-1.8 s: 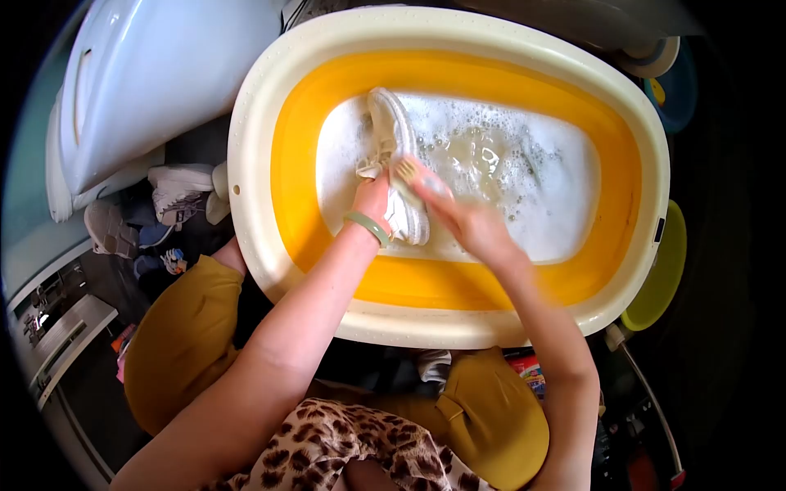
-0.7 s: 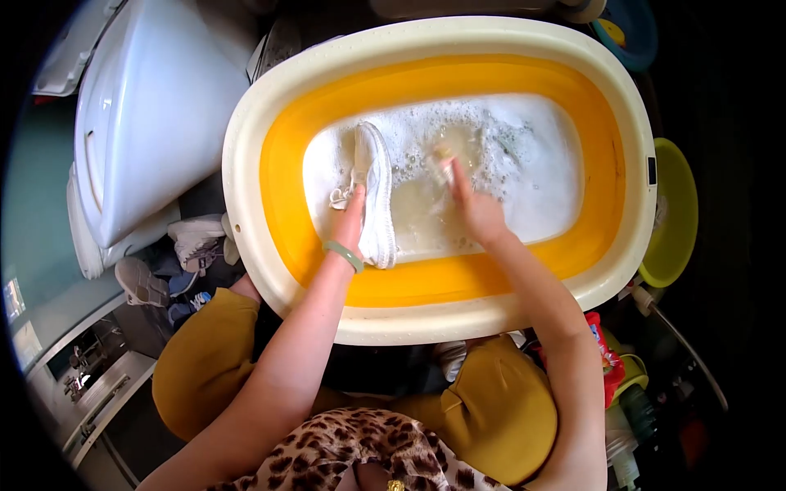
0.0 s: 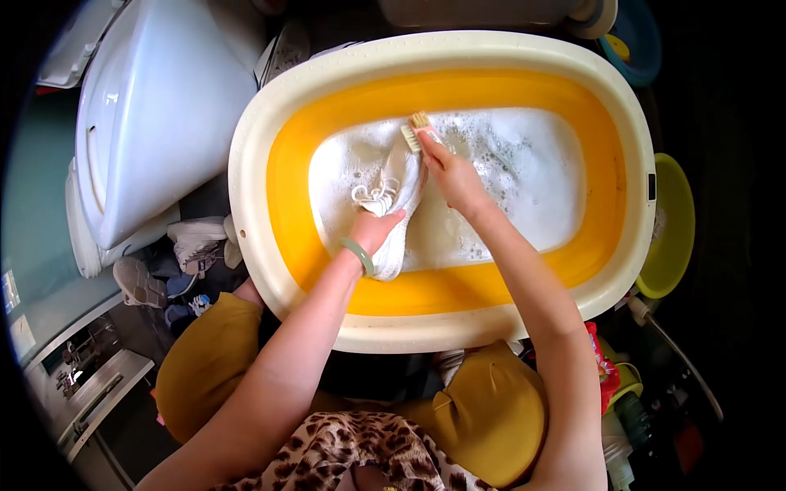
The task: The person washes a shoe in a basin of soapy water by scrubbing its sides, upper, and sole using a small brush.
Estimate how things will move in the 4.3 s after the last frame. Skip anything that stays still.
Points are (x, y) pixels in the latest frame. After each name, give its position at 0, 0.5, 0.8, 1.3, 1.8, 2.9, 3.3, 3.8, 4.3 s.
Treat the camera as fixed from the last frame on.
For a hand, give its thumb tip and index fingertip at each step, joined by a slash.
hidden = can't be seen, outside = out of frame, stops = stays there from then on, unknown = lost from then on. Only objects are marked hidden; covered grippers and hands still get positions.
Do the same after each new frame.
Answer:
white lace-up sneaker: (397, 200) (391, 199) (384, 211) (388, 204) (378, 209) (385, 210) (386, 207) (373, 205) (375, 195)
small pink scrub brush: (424, 136) (414, 142) (394, 172) (407, 150) (386, 178) (409, 196) (415, 186) (466, 156) (393, 226)
left hand: (393, 191)/(387, 180) (384, 186)/(385, 179) (375, 184)/(381, 178) (382, 190)/(385, 186) (367, 183)/(376, 179) (381, 190)/(381, 176) (381, 194)/(379, 175) (357, 188)/(362, 187) (347, 186)/(363, 186)
right hand: (416, 146)/(412, 120) (410, 160)/(404, 134) (400, 182)/(389, 156) (408, 169)/(398, 143) (398, 186)/(383, 163) (410, 198)/(398, 175) (412, 194)/(403, 166) (457, 171)/(448, 146) (405, 227)/(392, 201)

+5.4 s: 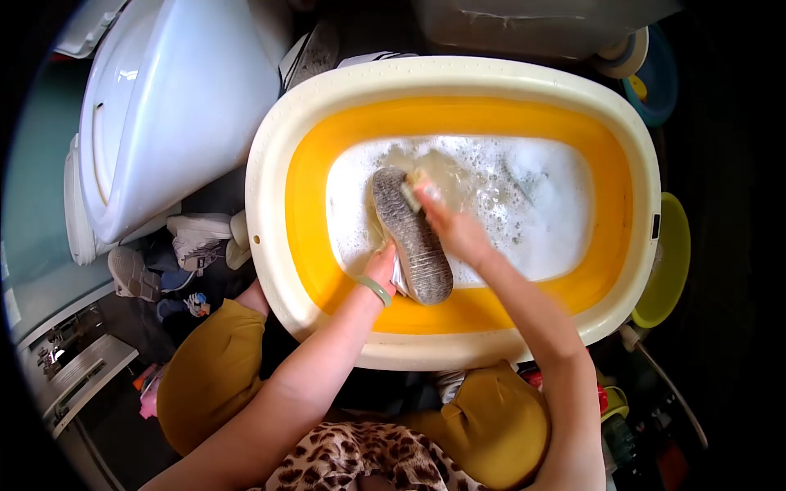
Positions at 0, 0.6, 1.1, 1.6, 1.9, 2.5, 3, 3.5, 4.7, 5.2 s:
white lace-up sneaker: (411, 236) (414, 224) (415, 242) (409, 227) (395, 209) (399, 205) (395, 212) (401, 201) (423, 213) (428, 210)
small pink scrub brush: (421, 190) (386, 210) (393, 180) (435, 187) (428, 229) (426, 250) (475, 190) (465, 227) (494, 186) (406, 225)
left hand: (381, 217)/(395, 219) (383, 217)/(397, 220) (384, 214)/(398, 219) (376, 204)/(391, 206) (369, 189)/(391, 190) (369, 187)/(389, 185) (363, 187)/(382, 186) (375, 182)/(395, 180) (415, 214)/(415, 195) (386, 175)/(403, 175)
right hand: (418, 201)/(408, 178) (391, 215)/(378, 196) (396, 188)/(386, 167) (428, 201)/(419, 176) (436, 252)/(419, 229) (441, 264)/(428, 237) (473, 205)/(463, 179) (470, 249)/(459, 221) (488, 200)/(500, 166) (431, 230)/(418, 206)

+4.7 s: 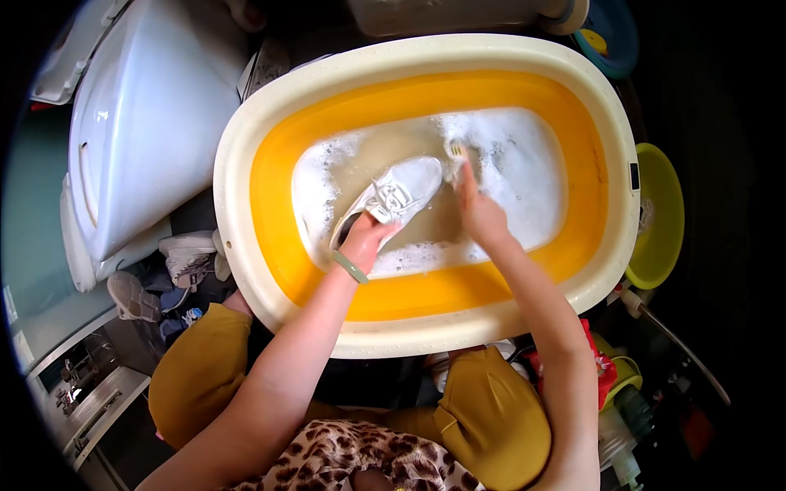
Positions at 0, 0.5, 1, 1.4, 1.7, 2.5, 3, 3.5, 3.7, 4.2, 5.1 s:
white lace-up sneaker: (391, 200) (398, 198) (397, 196) (395, 199) (362, 192) (356, 190) (392, 192) (387, 192) (391, 193) (404, 195) (393, 199)
small pink scrub brush: (459, 163) (373, 213) (400, 208) (407, 200) (402, 177) (397, 183) (434, 184) (427, 180) (443, 164) (395, 189) (383, 173)
left hand: (382, 201)/(381, 184) (352, 170)/(370, 168) (348, 170)/(378, 166) (352, 170)/(376, 166) (342, 170)/(352, 162) (325, 169)/(343, 160) (353, 173)/(372, 162) (352, 172)/(369, 161) (347, 170)/(370, 159) (359, 168)/(381, 161) (368, 174)/(381, 165)
right hand: (456, 178)/(463, 143) (398, 214)/(380, 192) (413, 221)/(391, 199) (410, 215)/(396, 191) (427, 178)/(423, 154) (424, 185)/(418, 164) (422, 182)/(437, 163) (409, 171)/(411, 169) (424, 172)/(421, 167) (399, 204)/(394, 177) (388, 184)/(381, 163)

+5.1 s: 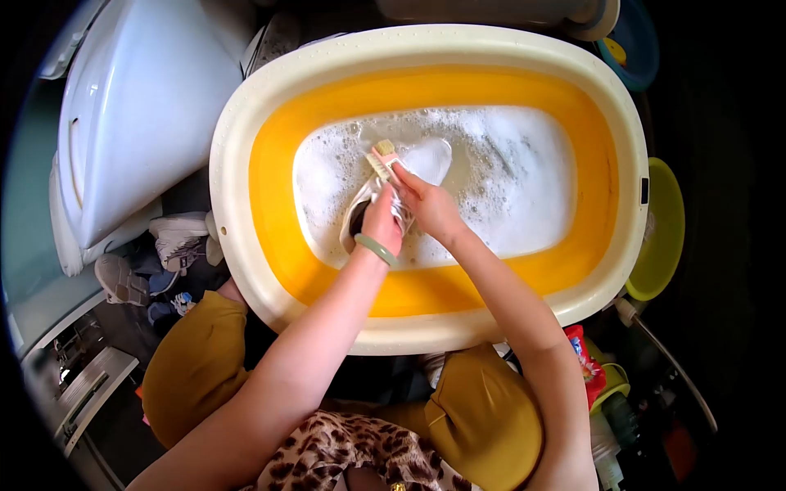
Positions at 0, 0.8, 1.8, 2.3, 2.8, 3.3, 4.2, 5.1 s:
white lace-up sneaker: (395, 190) (401, 190) (400, 194) (410, 184) (404, 184) (405, 188) (371, 165) (381, 189)
small pink scrub brush: (388, 163) (401, 185) (391, 158) (414, 154) (426, 143) (416, 174) (503, 173) (467, 217)
left hand: (372, 162)/(385, 154) (355, 160)/(377, 156) (355, 157)/(375, 153) (365, 155)/(388, 149) (361, 155)/(386, 147) (360, 157)/(384, 151) (373, 163)/(377, 156) (357, 172)/(351, 136)
right hand: (393, 174)/(387, 152) (415, 203)/(395, 178) (403, 167)/(385, 150) (404, 169)/(403, 152) (409, 164)/(408, 142) (405, 186)/(403, 161) (482, 176)/(492, 157) (455, 213)/(455, 194)

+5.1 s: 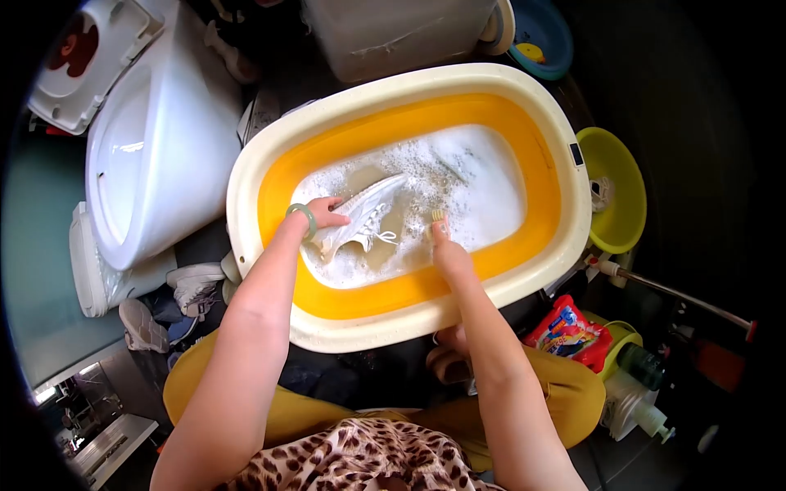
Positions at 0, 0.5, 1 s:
white lace-up sneaker: (360, 215) (361, 185) (366, 209)
left hand: (337, 203)/(329, 178) (358, 208)/(325, 173) (366, 220)/(359, 182)

